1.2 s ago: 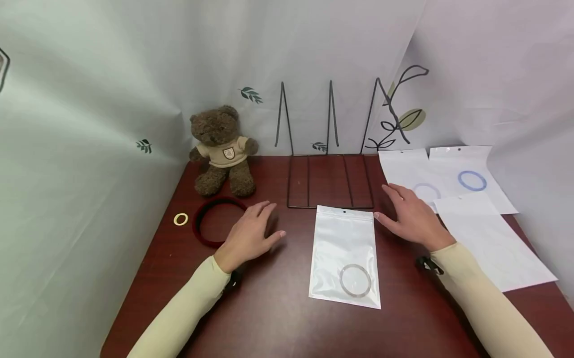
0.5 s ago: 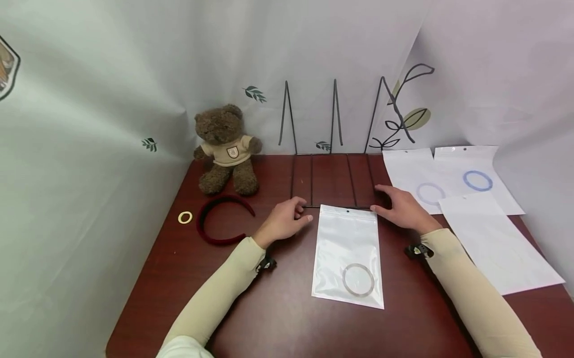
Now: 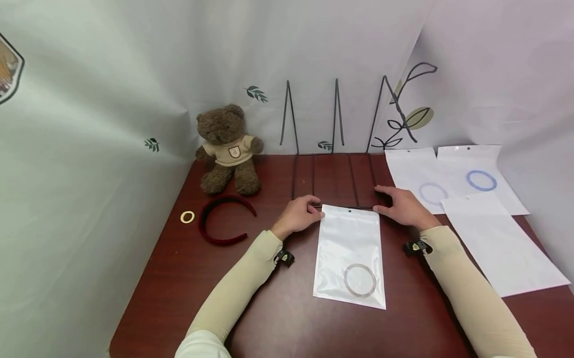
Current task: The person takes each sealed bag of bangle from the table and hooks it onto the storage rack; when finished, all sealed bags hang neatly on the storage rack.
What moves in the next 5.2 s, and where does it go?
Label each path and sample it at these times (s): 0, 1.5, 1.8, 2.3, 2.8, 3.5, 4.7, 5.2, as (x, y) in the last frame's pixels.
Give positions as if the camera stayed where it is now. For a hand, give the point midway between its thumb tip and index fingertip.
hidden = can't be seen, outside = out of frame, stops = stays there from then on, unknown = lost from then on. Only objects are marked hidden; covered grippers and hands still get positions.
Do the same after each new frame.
white sealed bag with brown bangle: (350, 257) (338, 242) (329, 237) (304, 222) (294, 205) (285, 180) (285, 176) (286, 168)
left hand: (319, 209) (307, 201) (297, 198) (273, 184) (262, 169) (247, 147) (249, 141) (250, 135)

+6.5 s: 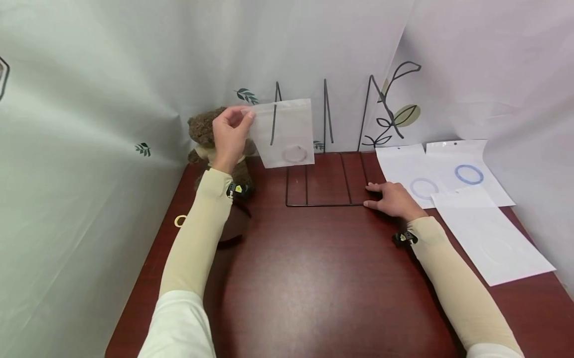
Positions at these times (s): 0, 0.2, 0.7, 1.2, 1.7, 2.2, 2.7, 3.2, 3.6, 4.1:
left hand: (247, 107) (245, 108) (232, 120) (254, 156) (291, 188) (290, 194) stops
right hand: (364, 194) (364, 195) (364, 194) (363, 194) (363, 194) (364, 195) (363, 195) (365, 193) (385, 190) (436, 184)

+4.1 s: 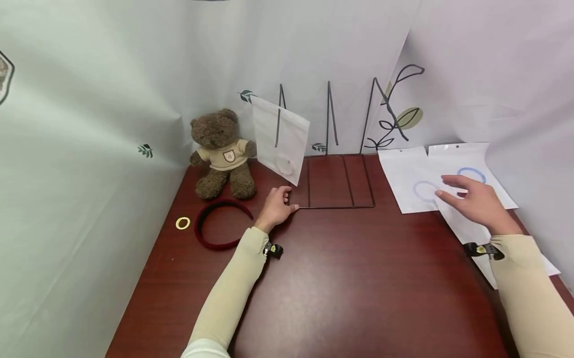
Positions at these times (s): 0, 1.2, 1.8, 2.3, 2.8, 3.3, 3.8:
white sealed bag with white bangle: (480, 234) (482, 237) (472, 242) (460, 242) (432, 232) (402, 220) (377, 200)
right hand: (439, 186) (482, 199) (482, 200) (469, 200) (452, 196) (424, 183) (404, 174)

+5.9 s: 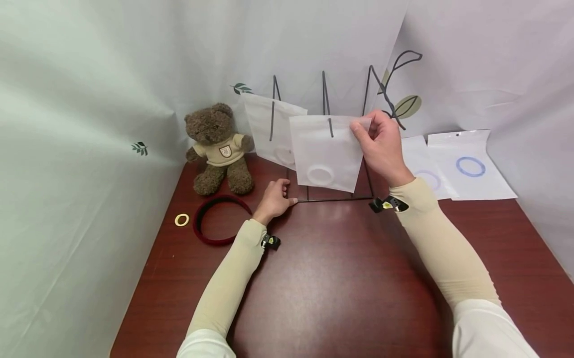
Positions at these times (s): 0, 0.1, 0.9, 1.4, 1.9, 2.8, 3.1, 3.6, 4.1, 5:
white sealed bag with white bangle: (328, 153) (327, 149) (325, 131) (325, 131) stops
white sealed bag with lavender bangle: (418, 164) (418, 164) (418, 164) (418, 164) (418, 164) (418, 164) (406, 167) stops
right hand: (351, 123) (351, 121) (347, 99) (345, 99) (366, 117) (414, 134) (418, 140) (416, 139) (420, 133) (432, 134)

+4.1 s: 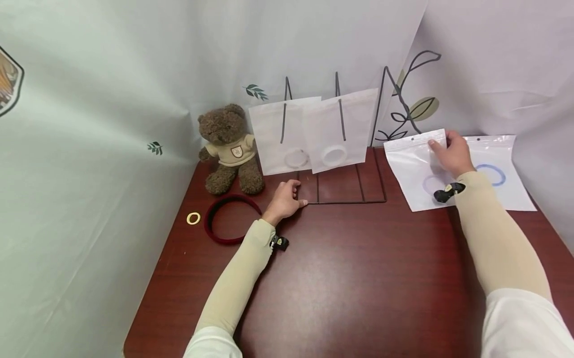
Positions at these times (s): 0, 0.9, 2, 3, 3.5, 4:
white sealed bag with lavender bangle: (420, 170) (425, 179) (418, 173) (402, 148) (396, 139) (391, 129)
right hand: (437, 136) (449, 138) (454, 133) (439, 112) (431, 101) (427, 92)

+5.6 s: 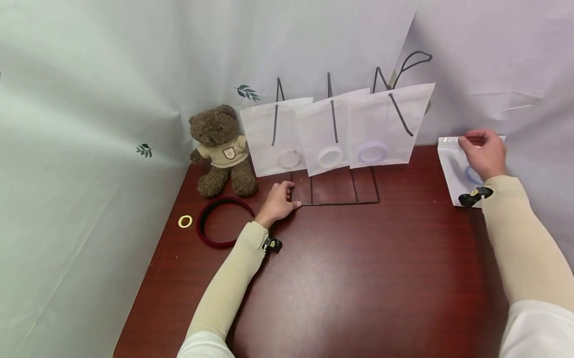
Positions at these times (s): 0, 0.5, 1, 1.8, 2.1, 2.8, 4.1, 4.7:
white sealed bag with blue bangle: (465, 172) (468, 172) (466, 180) (445, 188) (438, 192) (433, 192) (377, 194) (349, 181)
right hand: (465, 133) (488, 141) (470, 150) (447, 152) (445, 154) (453, 153) (414, 167) (379, 152)

